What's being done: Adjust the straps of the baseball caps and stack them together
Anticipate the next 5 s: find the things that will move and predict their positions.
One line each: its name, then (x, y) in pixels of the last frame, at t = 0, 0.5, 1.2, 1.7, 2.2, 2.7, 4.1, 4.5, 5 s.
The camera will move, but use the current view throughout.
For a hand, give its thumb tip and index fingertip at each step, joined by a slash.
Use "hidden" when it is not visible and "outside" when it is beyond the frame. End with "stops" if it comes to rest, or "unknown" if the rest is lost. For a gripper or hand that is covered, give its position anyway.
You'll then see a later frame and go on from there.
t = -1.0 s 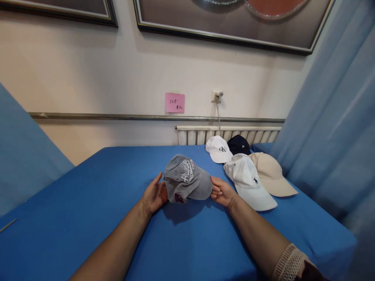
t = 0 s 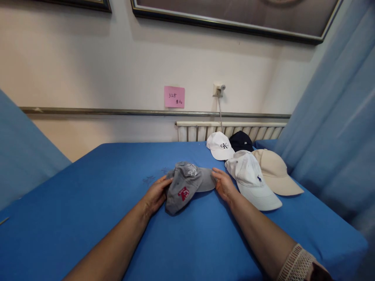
gray baseball cap with white lettering: (187, 184) (189, 186) (195, 179) (200, 177) (201, 173) stops
left hand: (176, 181)/(179, 174) (181, 182)/(183, 176) (173, 178)/(175, 175) (177, 182)/(182, 174) (187, 196)/(191, 194) (192, 199)/(194, 199) (191, 197)/(197, 193) (189, 200)/(191, 200) (189, 200)/(190, 201)
right hand: (212, 173)/(213, 168) (207, 176)/(211, 163) (208, 189)/(203, 186) (185, 213)/(178, 201) (193, 196)/(191, 188) (194, 199)/(192, 189) (194, 198)/(191, 185) (196, 202)/(188, 190) (197, 202)/(188, 191)

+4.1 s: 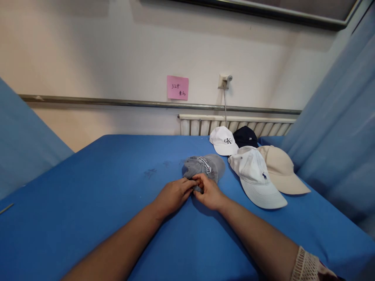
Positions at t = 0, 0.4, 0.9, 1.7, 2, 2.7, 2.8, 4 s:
left hand: (192, 191)/(198, 188) (190, 195)/(192, 195) (190, 195)/(190, 196) (190, 192)/(194, 190) (190, 191)/(191, 193) (190, 189)/(189, 193) (189, 190)/(188, 194) (186, 187)/(191, 183)

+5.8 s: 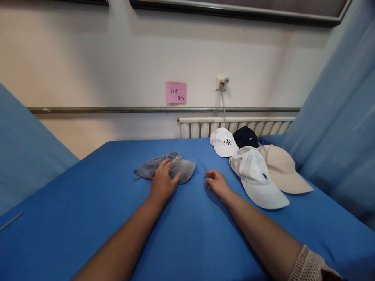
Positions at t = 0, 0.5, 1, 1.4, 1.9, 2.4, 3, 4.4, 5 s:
gray baseball cap with white lettering: (167, 166) (153, 157) (138, 166) (134, 170) stops
pale blue baseball cap with polo logo: (257, 176) (257, 176) (258, 173) (234, 175) (213, 174) (217, 175) (216, 177) (217, 180) (217, 180)
left hand: (177, 171)/(174, 161) (156, 168)/(163, 159) (120, 181)/(125, 175) (179, 182)/(180, 176) (184, 178)/(184, 174) (192, 185)/(190, 184) (191, 182)/(187, 178) (196, 188)/(188, 191) (194, 194)/(200, 192)
right hand: (207, 180)/(206, 174) (205, 185)/(202, 180) (243, 158)/(257, 147) (232, 164)/(230, 152) (203, 183)/(196, 172) (205, 186)/(197, 177) (203, 191)/(193, 182) (198, 186)/(199, 188) (193, 194)/(194, 178)

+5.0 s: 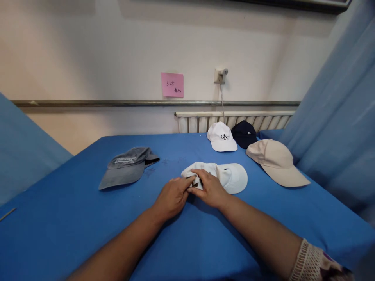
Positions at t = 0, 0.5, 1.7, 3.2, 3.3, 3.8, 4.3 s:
pale blue baseball cap with polo logo: (214, 175) (214, 175) (203, 153) (122, 165) stops
white CK baseball cap: (221, 137) (221, 137) (221, 137) (221, 137) (221, 137) (218, 137) (195, 164)
left hand: (191, 189)/(197, 187) (190, 188)/(191, 192) (161, 168)/(146, 156) (150, 168)/(147, 161) (178, 176)/(179, 170) (190, 181)/(192, 179) (171, 167)/(178, 169)
right hand: (189, 190)/(191, 173) (190, 188)/(192, 185) (228, 156)/(226, 153) (210, 166)/(212, 164) (216, 159)/(218, 157) (222, 149)/(225, 148) (224, 163)/(223, 159)

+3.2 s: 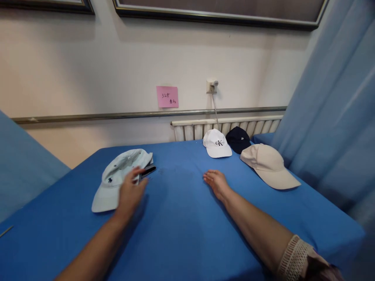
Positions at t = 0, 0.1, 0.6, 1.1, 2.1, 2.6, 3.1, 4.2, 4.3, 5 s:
white CK baseball cap: (217, 144) (217, 144) (213, 144) (191, 173) (196, 176) (197, 176) (198, 175) (170, 172) (163, 185) (185, 174)
left hand: (147, 179)/(144, 172) (174, 185)/(176, 180) (186, 189)/(189, 187) (167, 177)/(174, 179) (188, 197)/(190, 193) (180, 184)/(180, 189) (185, 193)/(183, 195) (153, 175)/(161, 164) (147, 176)/(155, 168) (160, 174)/(176, 173)
right hand: (205, 174)/(208, 172) (212, 166)/(214, 164) (217, 156)/(221, 154) (219, 170)/(219, 166) (189, 197)/(183, 185) (185, 196)/(180, 188) (187, 189)/(184, 190) (198, 175)/(197, 170) (193, 178)/(192, 177) (199, 174)/(198, 171)

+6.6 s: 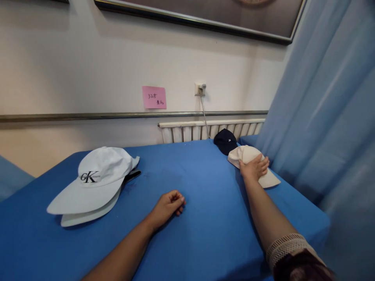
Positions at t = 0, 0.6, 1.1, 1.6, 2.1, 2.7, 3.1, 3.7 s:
beige baseball cap: (252, 164) (246, 161) (179, 178) (185, 175) stops
left hand: (188, 198)/(184, 202) (186, 198)/(183, 202) (169, 193)/(172, 186) (169, 190)/(169, 188) (174, 199)/(178, 194) (172, 196)/(166, 195) (174, 195)/(171, 189) (174, 197)/(174, 195)
right hand: (241, 160)/(262, 155) (242, 158)/(257, 151) (191, 178)/(195, 162) (176, 198)/(169, 189) (181, 198)/(174, 182) (184, 198)/(173, 185) (182, 194)/(174, 187) (179, 196)/(171, 189)

